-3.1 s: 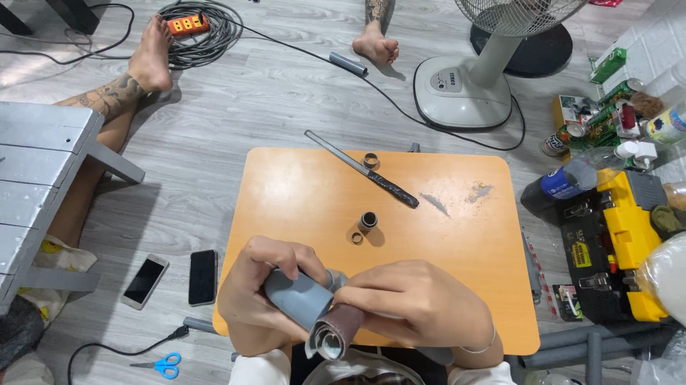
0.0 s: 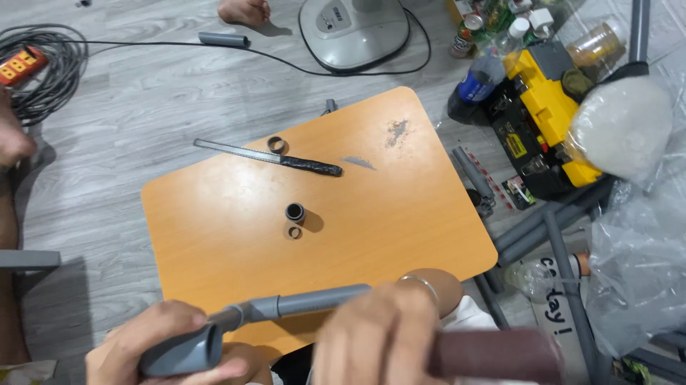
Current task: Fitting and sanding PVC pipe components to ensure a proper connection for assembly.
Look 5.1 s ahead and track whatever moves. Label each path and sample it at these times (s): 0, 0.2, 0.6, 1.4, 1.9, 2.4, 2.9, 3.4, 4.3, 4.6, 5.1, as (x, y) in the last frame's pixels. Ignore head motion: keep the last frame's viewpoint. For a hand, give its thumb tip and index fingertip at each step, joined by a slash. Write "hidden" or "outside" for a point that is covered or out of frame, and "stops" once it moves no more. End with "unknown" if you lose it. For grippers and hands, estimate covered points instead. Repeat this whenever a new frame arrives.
gray PVC pipe assembly with elbows: (198, 344) (207, 328) (217, 326) (213, 340) (216, 329) (234, 324) (242, 318) (242, 311) (240, 317) (240, 316) (239, 300)
rolled maroon sandpaper: (488, 355) (330, 315) (302, 300) (267, 315) (271, 302) (284, 307) (290, 295) (271, 299) (286, 299) (285, 300) (285, 282)
left hand: (249, 364)/(194, 319) (243, 348)/(212, 302) (258, 347)/(223, 302) (262, 356)/(219, 317) (262, 343)/(224, 305) (268, 338)/(247, 297) (277, 330)/(254, 296) (269, 321)/(257, 286) (272, 324)/(270, 288) (270, 323)/(268, 290) (274, 309)/(261, 269)
right hand: (399, 375)/outside (301, 319)/(286, 304) (307, 304)/(299, 261) (281, 332)/(277, 297) (285, 318)/(274, 294) (276, 326)/(268, 299) (271, 308)/(265, 280) (284, 281)/(252, 286) (335, 318)/(284, 260) (323, 317)/(278, 258) (278, 317)/(282, 277)

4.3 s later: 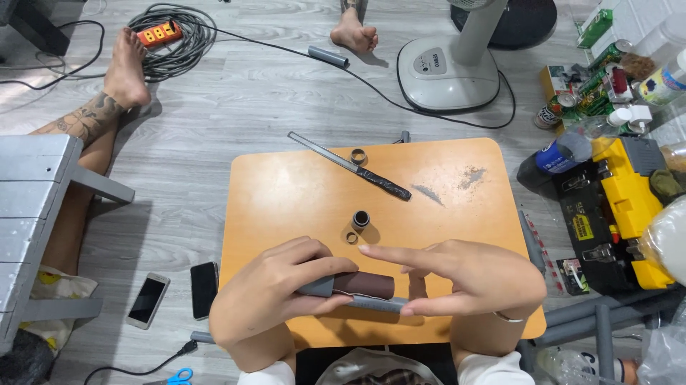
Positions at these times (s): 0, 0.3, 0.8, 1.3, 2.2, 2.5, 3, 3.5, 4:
gray PVC pipe assembly with elbows: (319, 287) (318, 287) (324, 272) (328, 266) (329, 272) (325, 273) (290, 271) (324, 252) (354, 267)
rolled maroon sandpaper: (362, 284) (361, 284) (367, 268) (370, 263) (369, 270) (369, 270) (343, 254) (353, 229) (379, 263)
left hand: (343, 303)/(350, 270) (342, 301)/(348, 271) (351, 289)/(351, 250) (353, 282)/(353, 244) (344, 302)/(337, 255) (346, 299)/(337, 254) (330, 286)/(309, 239) (354, 257)/(298, 181) (366, 286)/(365, 222)
right hand: (406, 314)/(369, 248) (392, 311)/(360, 247) (356, 296)/(364, 263) (359, 289)/(363, 254) (361, 288)/(364, 271) (364, 286)/(360, 266) (350, 273)/(343, 264) (339, 212)/(345, 207) (368, 260)/(372, 252)

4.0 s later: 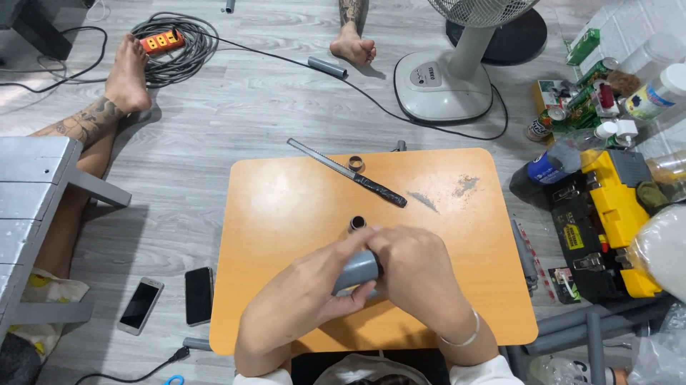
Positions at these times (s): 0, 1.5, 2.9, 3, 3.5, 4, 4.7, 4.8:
gray PVC pipe assembly with elbows: (357, 271) (300, 260) (273, 248) (277, 250) (281, 258) (270, 267) (270, 278) (271, 277)
rolled maroon sandpaper: (381, 267) (359, 245) (325, 277) (333, 277) (338, 284) (335, 268) stops
left hand: (367, 289)/(369, 226) (326, 284)/(304, 217) (272, 282)/(281, 233) (280, 285)/(288, 235) (288, 291)/(292, 240) (293, 298)/(281, 246) (295, 306)/(289, 263) (298, 304)/(291, 260)
right hand: (369, 265)/(373, 256) (377, 264)/(398, 207) (354, 310)/(358, 290) (351, 311)/(359, 296) (349, 305)/(364, 305) (361, 289)/(343, 288) (371, 292)/(335, 273) (363, 295)/(330, 271)

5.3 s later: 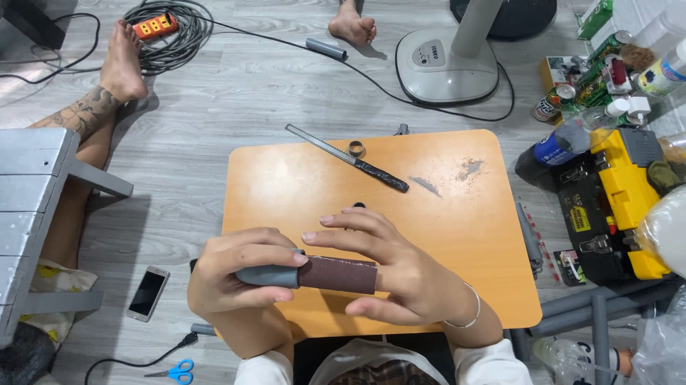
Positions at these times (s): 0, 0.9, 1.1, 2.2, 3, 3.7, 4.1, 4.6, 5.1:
gray PVC pipe assembly with elbows: (272, 276) (284, 279) (294, 282) (357, 258) (367, 268) (301, 261) (305, 263) (365, 265) (368, 267)
left hand: (297, 302)/(297, 263) (318, 297)/(318, 260) (327, 294)/(324, 261) (344, 284)/(337, 253) (344, 295)/(332, 267) (342, 284)/(335, 256) (345, 289)/(340, 258) (340, 284)/(335, 258) (334, 284)/(329, 258)
right hand: (345, 309)/(317, 275) (338, 298)/(378, 305) (331, 296)/(351, 296) (354, 287)/(342, 293) (355, 305)/(351, 309) (347, 296)/(348, 304) (342, 301)/(353, 305) (338, 297)/(361, 307) (334, 300)/(347, 292)

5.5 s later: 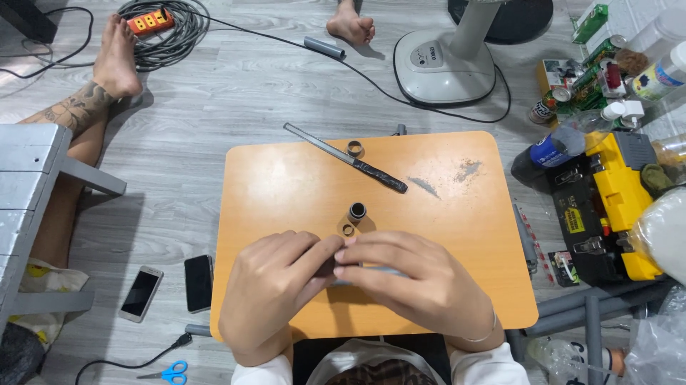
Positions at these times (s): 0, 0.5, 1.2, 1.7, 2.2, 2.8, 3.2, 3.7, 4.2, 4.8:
gray PVC pipe assembly with elbows: (359, 274) (294, 263) (305, 265) (312, 271) (310, 262) (311, 266) (303, 260) (302, 262) (311, 273) (309, 276)
rolled maroon sandpaper: (327, 267) (326, 256) (346, 263) (354, 270) (351, 262) (345, 266) (334, 257) (330, 263) (356, 272) (351, 272)
left hand: (338, 267)/(337, 243) (319, 262)/(323, 236) (313, 280)/(328, 238) (316, 287)/(333, 245) (319, 278)/(334, 238) (319, 283)/(333, 242) (313, 277)/(329, 235) (311, 280)/(327, 238) (321, 291)/(328, 247) (325, 292)/(326, 248)
right hand: (353, 287)/(342, 272) (349, 269)/(343, 253) (363, 278)/(362, 254) (357, 302)/(355, 258) (348, 271)/(358, 255) (356, 277)/(355, 263) (350, 277)/(329, 255) (347, 284)/(330, 258) (356, 292)/(348, 257) (362, 285)/(361, 258)

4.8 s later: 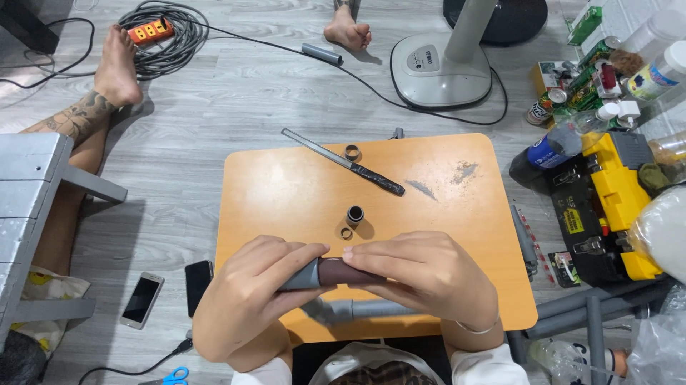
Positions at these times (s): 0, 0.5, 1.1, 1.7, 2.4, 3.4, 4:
gray PVC pipe assembly with elbows: (305, 277) (304, 268) (314, 267) (307, 262) (307, 264) (323, 277) (322, 280)
rolled maroon sandpaper: (346, 273) (345, 259) (345, 260) (345, 255) (346, 260) (357, 248) (354, 257)
left hand: (322, 293)/(322, 249) (312, 285)/(317, 239) (314, 278)/(323, 234) (310, 275)/(318, 232) (310, 276)/(318, 236) (323, 270)/(329, 231) (321, 276)/(328, 238)
right hand: (357, 285)/(355, 258) (350, 283)/(342, 241) (346, 284)/(342, 240) (341, 283)/(341, 238) (366, 272)/(351, 245) (361, 261)/(353, 236) (354, 271)/(353, 244)

